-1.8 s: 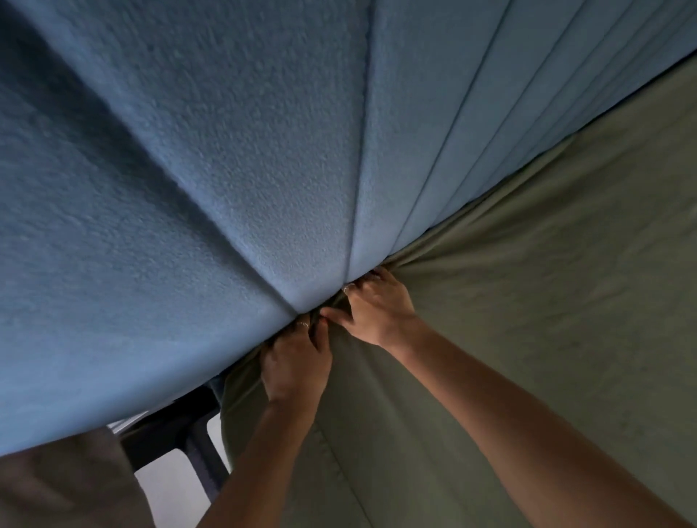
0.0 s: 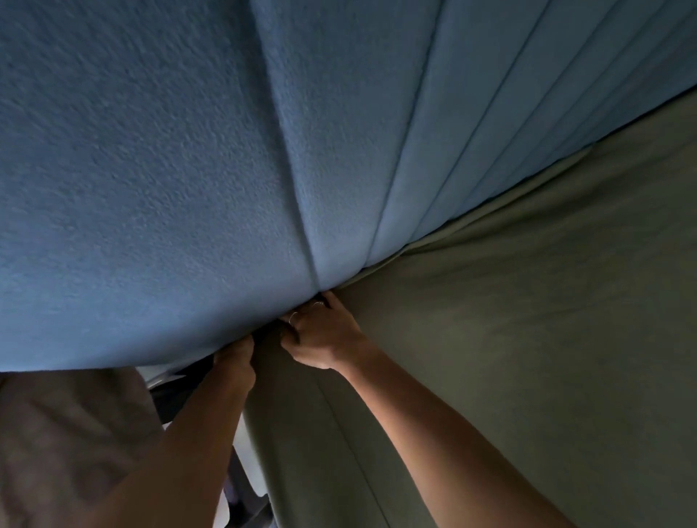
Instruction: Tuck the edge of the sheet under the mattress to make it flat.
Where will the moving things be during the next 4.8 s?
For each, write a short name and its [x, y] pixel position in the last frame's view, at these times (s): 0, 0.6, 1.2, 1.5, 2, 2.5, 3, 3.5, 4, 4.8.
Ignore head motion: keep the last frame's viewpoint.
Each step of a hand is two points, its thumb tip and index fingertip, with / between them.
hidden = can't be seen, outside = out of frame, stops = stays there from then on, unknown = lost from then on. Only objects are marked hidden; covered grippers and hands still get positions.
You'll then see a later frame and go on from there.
olive green bed sheet: [523, 327] [588, 332] [616, 278] [625, 266] outside outside outside outside outside outside
left hand: [250, 330]/[248, 330] [394, 341]/[398, 307] [434, 257]/[402, 243] [442, 248]/[399, 251] [446, 279]/[474, 260] [545, 205]/[538, 179] [537, 196]/[525, 192] [549, 186]/[537, 176] [560, 193]/[544, 180] [499, 250]/[492, 227]
right hand: [281, 328]/[275, 308] [446, 267]/[444, 245] [442, 236]/[442, 222] [430, 227]/[430, 236] [552, 214]/[537, 205] [559, 184]/[553, 171] [539, 172]/[532, 170] [591, 164]/[575, 163] [578, 166]/[589, 145] [526, 395]/[535, 363]

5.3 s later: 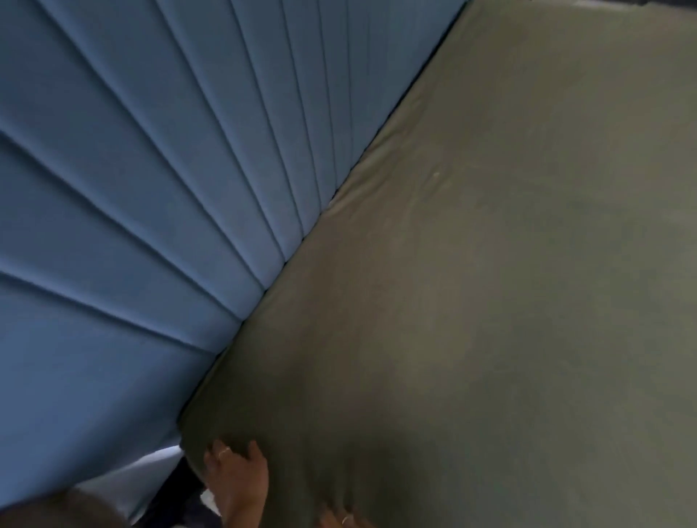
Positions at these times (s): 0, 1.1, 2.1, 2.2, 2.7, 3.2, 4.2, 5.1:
olive green bed sheet: [490, 283] [416, 347] [473, 351] [487, 346] [577, 438] [643, 486] outside outside
left hand: [251, 441]/[215, 446] [176, 439]/[183, 445] [223, 465]/[229, 497] [257, 480]/outside outside outside outside outside
right hand: outside [215, 487]/[220, 478] outside outside outside outside outside outside

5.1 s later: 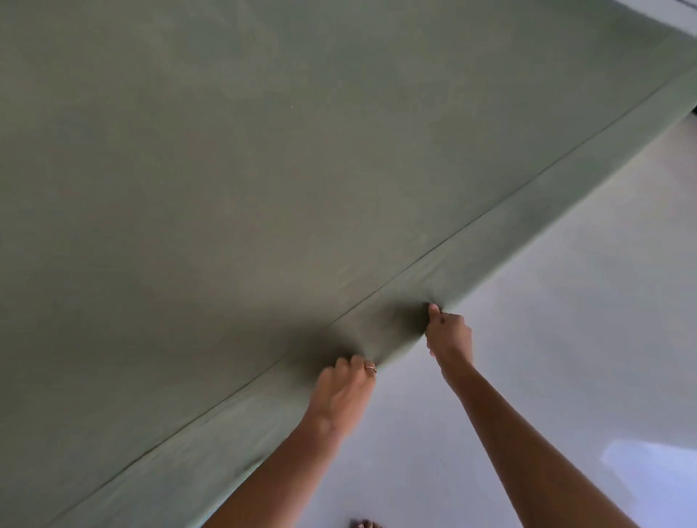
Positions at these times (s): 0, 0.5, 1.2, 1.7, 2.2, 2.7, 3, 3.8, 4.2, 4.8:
olive green bed sheet: [251, 185] [307, 141] [408, 102] [441, 93] [465, 94] [479, 75] [498, 53] [520, 36] [540, 34] [591, 17]
left hand: [340, 425]/[354, 397] [408, 367]/[393, 345] [466, 297]/[462, 299] [484, 286]/[499, 274] [536, 255]/[533, 234] [521, 245]/[539, 236] [600, 212]/[589, 189] [604, 194]/[610, 177] [621, 176]/[628, 163] [691, 127]/[689, 110]
right hand: [433, 303]/[428, 330] [486, 273]/[478, 302] [510, 256]/[502, 278] [549, 222]/[533, 239] [579, 190]/[566, 218] [586, 198]/[568, 223] [626, 155]/[617, 182] [657, 133]/[651, 156] [667, 121]/[655, 137] outside/[691, 104]

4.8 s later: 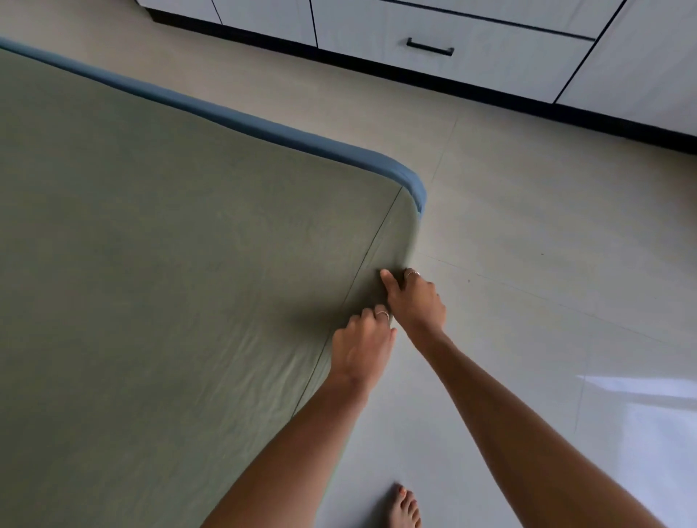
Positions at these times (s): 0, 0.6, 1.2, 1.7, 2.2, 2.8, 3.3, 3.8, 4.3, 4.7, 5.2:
olive green bed sheet: [163, 294] [182, 258] [158, 217] [151, 218] [108, 194] hidden hidden hidden [39, 204] [26, 193] outside
left hand: [393, 357]/[379, 339] [403, 295]/[391, 297] [432, 287]/[423, 264] [429, 284]/[423, 259] [415, 235]/[407, 231] unknown
right hand: [386, 269]/[396, 285] [403, 264]/[404, 284] [413, 196]/[418, 210] [409, 201]/[413, 215] [412, 187]/[424, 203] unknown

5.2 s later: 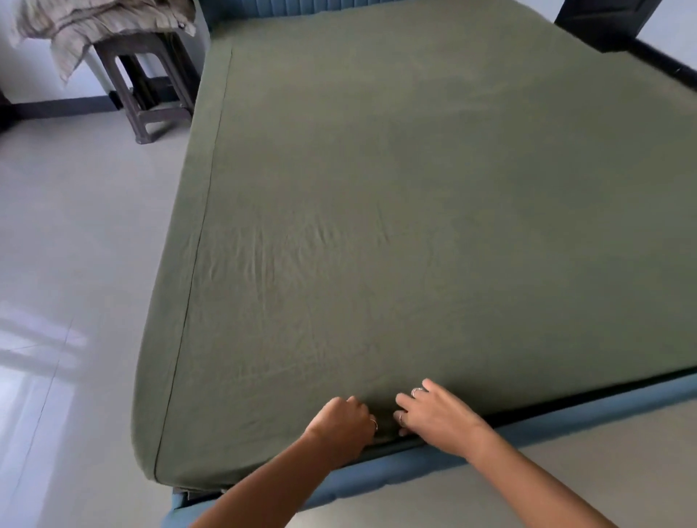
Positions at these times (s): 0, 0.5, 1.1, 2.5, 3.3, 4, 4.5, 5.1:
olive green bed sheet: [403, 185] [425, 182] [462, 188] [535, 179] [581, 205] [602, 203] [631, 197] [668, 194]
left hand: [364, 423]/[363, 416] [368, 470]/[372, 444] [456, 473]/[457, 448] [594, 378]/[587, 377] [654, 362]/[645, 352] outside/[683, 347] outside outside
right hand: [415, 445]/[420, 431] [456, 450]/[460, 417] [554, 457]/[541, 439] [661, 385]/[654, 376] outside outside outside outside

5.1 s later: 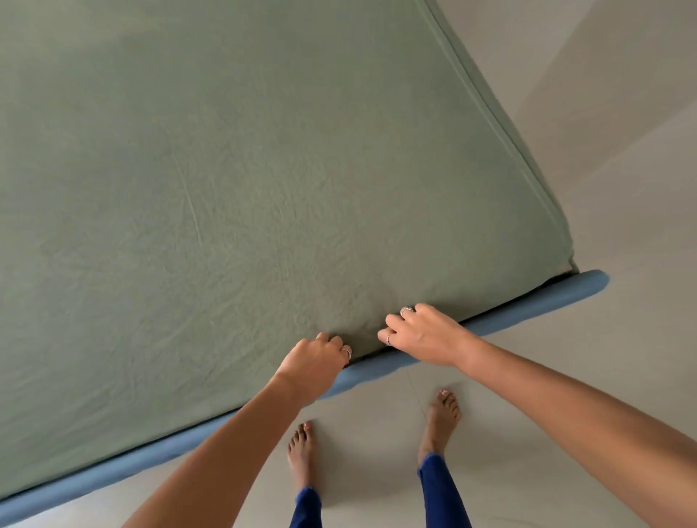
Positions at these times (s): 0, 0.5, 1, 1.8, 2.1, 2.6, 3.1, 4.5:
olive green bed sheet: [240, 185] [241, 182] [271, 160] [292, 122] [296, 79] [317, 57] [317, 56] [273, 47]
left hand: [323, 375]/[332, 362] [363, 349]/[350, 360] [392, 332]/[401, 340] [461, 306]/[490, 320] [465, 319]/[489, 334] [576, 224]/[549, 248] [563, 237]/[561, 255] [449, 301]/[459, 318]
right hand: [423, 327]/[409, 335] [423, 317]/[437, 327] [478, 294]/[472, 324] [540, 259]/[544, 280] [543, 272]/[570, 294] [530, 161]/[536, 184] [525, 161]/[520, 178] unknown

